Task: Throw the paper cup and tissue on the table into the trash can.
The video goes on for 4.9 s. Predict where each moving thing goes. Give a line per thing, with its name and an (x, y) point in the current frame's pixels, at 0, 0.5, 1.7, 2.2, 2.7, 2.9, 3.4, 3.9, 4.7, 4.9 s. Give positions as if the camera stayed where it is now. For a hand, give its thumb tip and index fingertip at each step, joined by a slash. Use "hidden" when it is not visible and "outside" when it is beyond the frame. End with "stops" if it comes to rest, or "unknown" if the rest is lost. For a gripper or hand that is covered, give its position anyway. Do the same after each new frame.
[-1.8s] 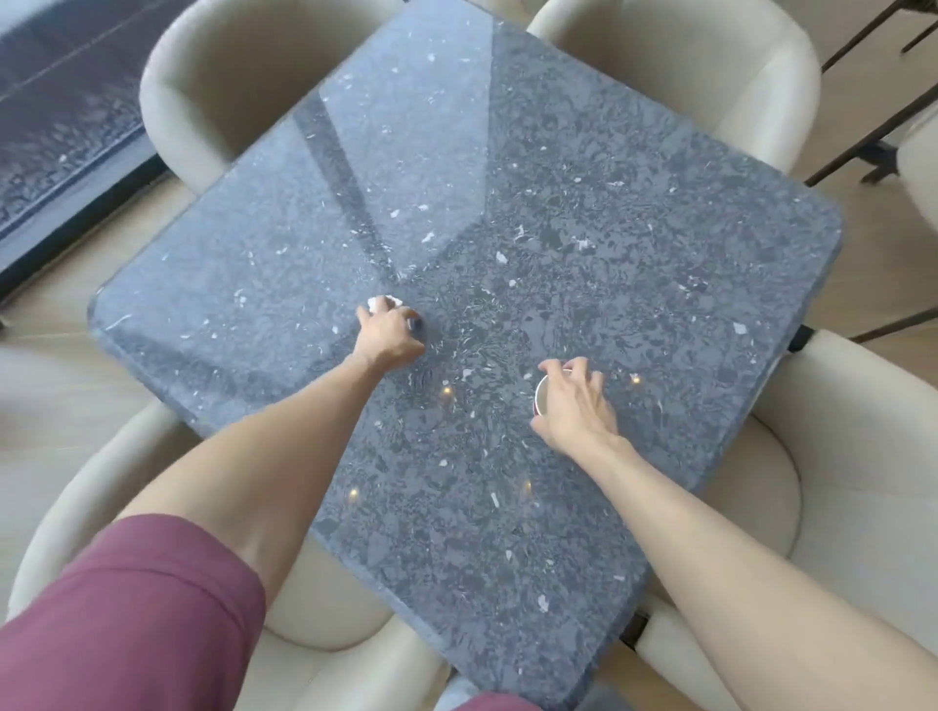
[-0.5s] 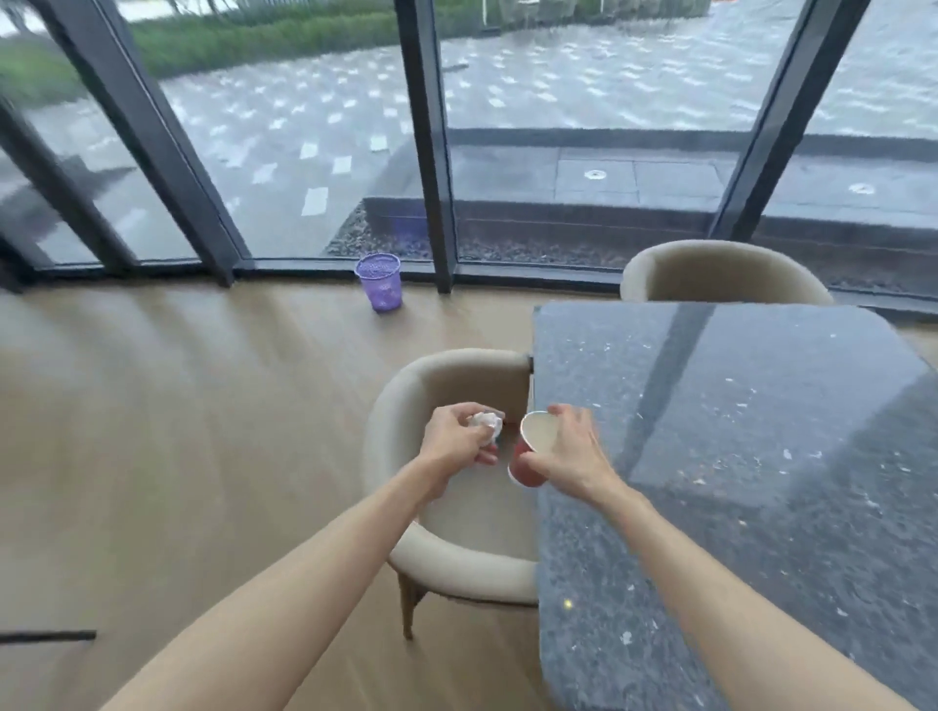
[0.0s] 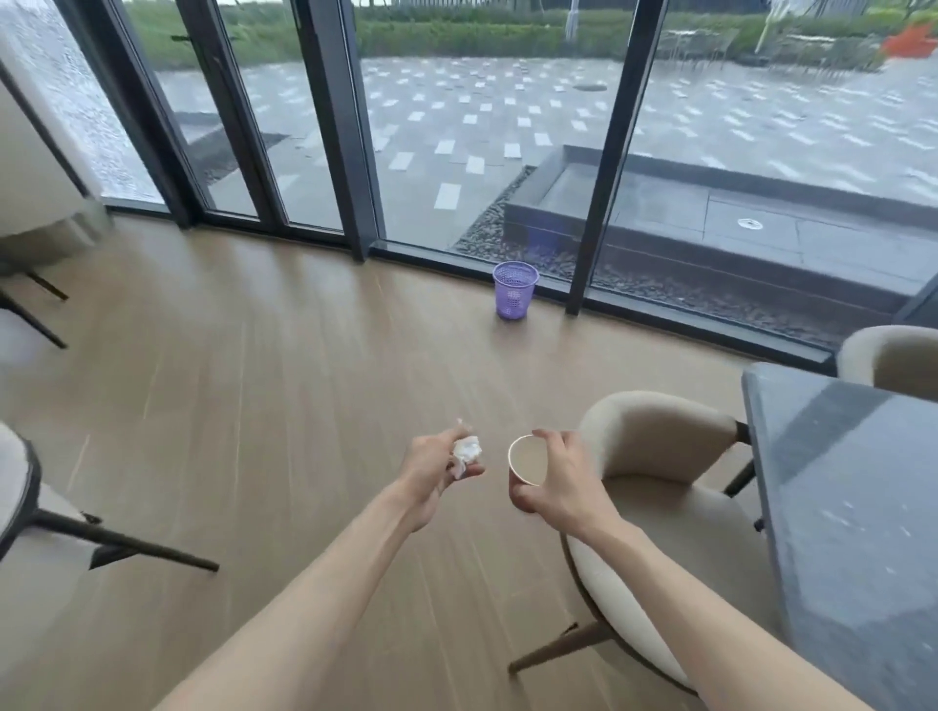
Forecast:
red paper cup: (526, 468) (479, 359) (515, 192) (531, 169) (525, 166) (521, 170) (519, 220) (518, 275) (514, 295) (514, 295)
crumpled white tissue: (466, 453) (436, 368) (502, 193) (517, 176) (513, 175) (510, 180) (506, 233) (507, 285) (503, 308) (503, 308)
left hand: (472, 434)/(476, 447) (436, 348)/(436, 346) (503, 177)/(504, 175) (526, 161)/(524, 162) (520, 159)/(519, 161) (515, 162)/(516, 163) (509, 213)/(510, 214) (507, 269)/(509, 269) (510, 276)/(511, 279) (510, 252)/(513, 252)
right hand: (517, 486)/(532, 432) (468, 366)/(484, 331) (506, 187)/(518, 174) (525, 164)/(534, 153) (521, 160)/(528, 153) (515, 163)/(524, 159) (513, 212)/(523, 212) (515, 271)/(523, 267) (520, 277)/(522, 276) (525, 256)/(526, 255)

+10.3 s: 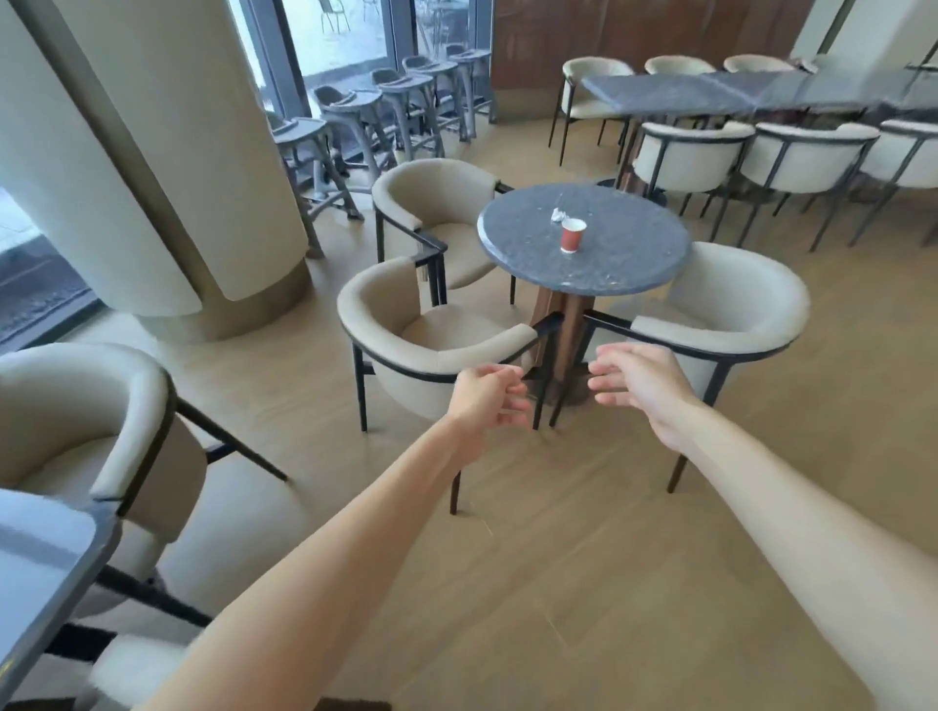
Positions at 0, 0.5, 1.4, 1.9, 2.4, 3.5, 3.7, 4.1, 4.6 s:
red paper cup: (572, 235) (572, 235) (572, 235) (575, 231) (565, 239) (551, 228) (544, 232) (511, 273) (480, 458)
crumpled white tissue: (558, 216) (558, 216) (558, 216) (558, 216) (558, 216) (563, 248) (552, 240) (515, 257) hidden
left hand: (514, 379)/(525, 375) (590, 242)/(591, 248) (580, 190)/(585, 190) (595, 217)/(572, 205) (582, 221)/(562, 217) (572, 205)/(546, 208) (565, 211)/(541, 210) (544, 251)/(511, 246) (537, 422)/(485, 434)
right hand: (603, 355)/(594, 351) (663, 229)/(654, 229) (619, 183)/(616, 184) (588, 201)/(585, 201) (581, 211)/(577, 213) (565, 238)/(562, 242) (556, 232)/(551, 234) (526, 245)/(518, 256) (510, 399)/(518, 409)

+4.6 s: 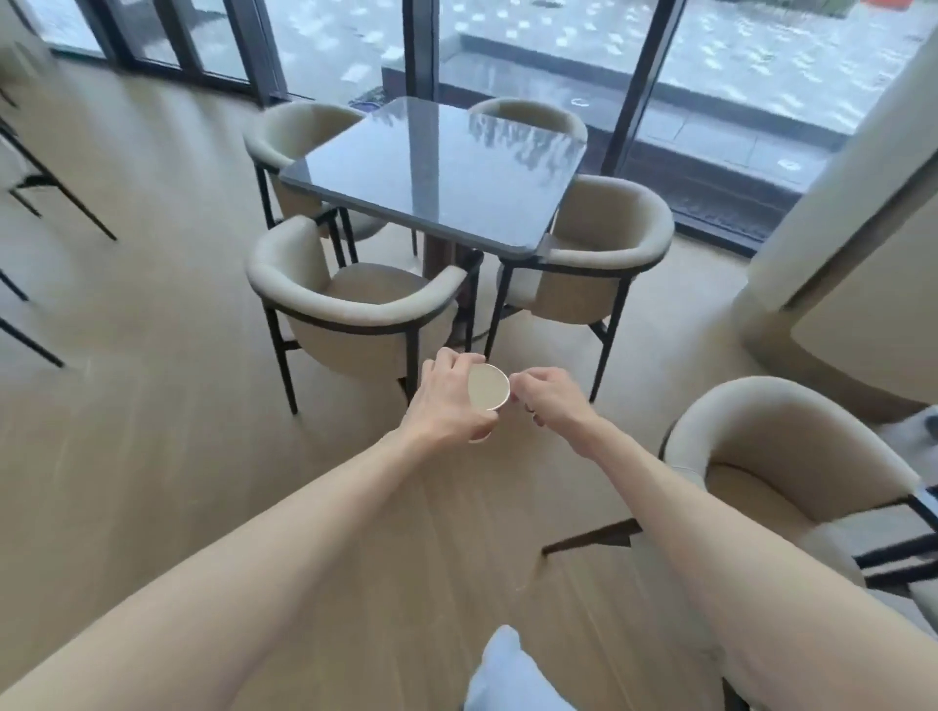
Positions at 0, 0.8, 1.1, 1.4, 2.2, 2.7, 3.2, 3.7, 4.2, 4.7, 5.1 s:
red paper cup: (487, 391) (141, 212) (69, 181) (6, 138) (53, 35) (122, 11) outside outside outside outside outside
crumpled white tissue: hidden hidden hidden hidden hidden (170, 34) (223, 18) outside outside outside outside
left hand: (496, 416)/(487, 360) (169, 228)/(136, 201) (93, 199)/(63, 174) (28, 157)/(9, 133) (68, 49)/(53, 33) (135, 20)/(127, 11) outside outside outside outside outside
right hand: (519, 384)/(515, 404) (179, 213)/(189, 227) (97, 178)/(107, 193) (38, 138)/(48, 152) (98, 41)/(107, 57) (166, 28)/(170, 33) (217, 14)/(218, 17) outside outside outside outside

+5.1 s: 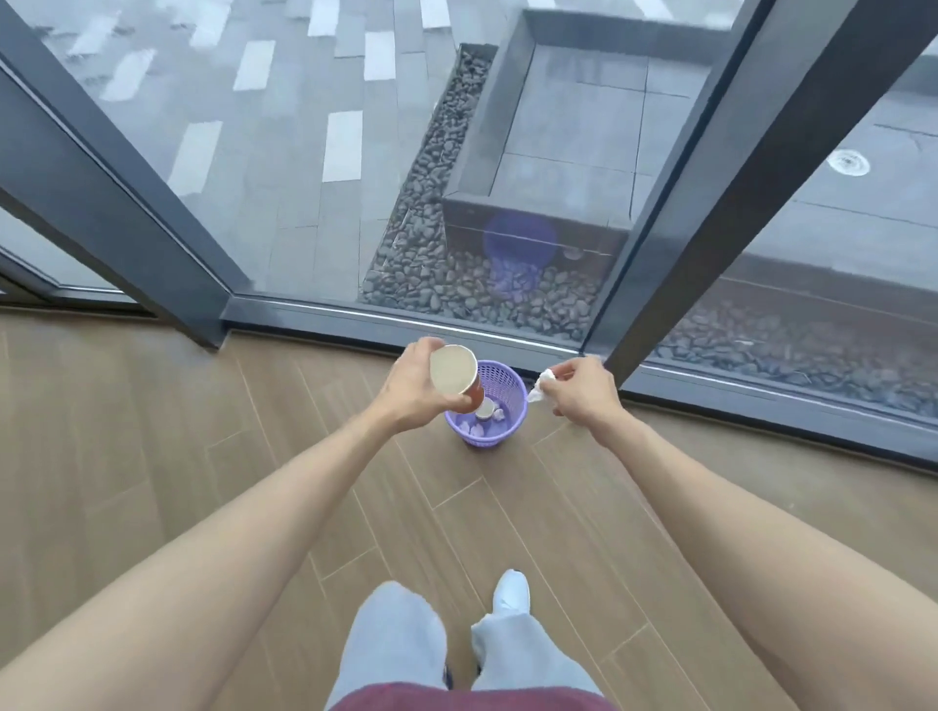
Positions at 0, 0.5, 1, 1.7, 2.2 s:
red paper cup: (457, 375) (462, 338) (482, 379) (488, 402) (490, 409)
crumpled white tissue: (541, 386) (512, 351) (500, 389) (499, 408) (500, 413)
left hand: (474, 402)/(446, 346) (472, 350)/(461, 321) (483, 390)/(481, 365) (488, 412)/(483, 390) (489, 420)/(482, 396)
right hand: (546, 380)/(542, 388) (514, 350)/(514, 349) (505, 390)/(500, 381) (493, 405)/(494, 403) (494, 411)/(500, 409)

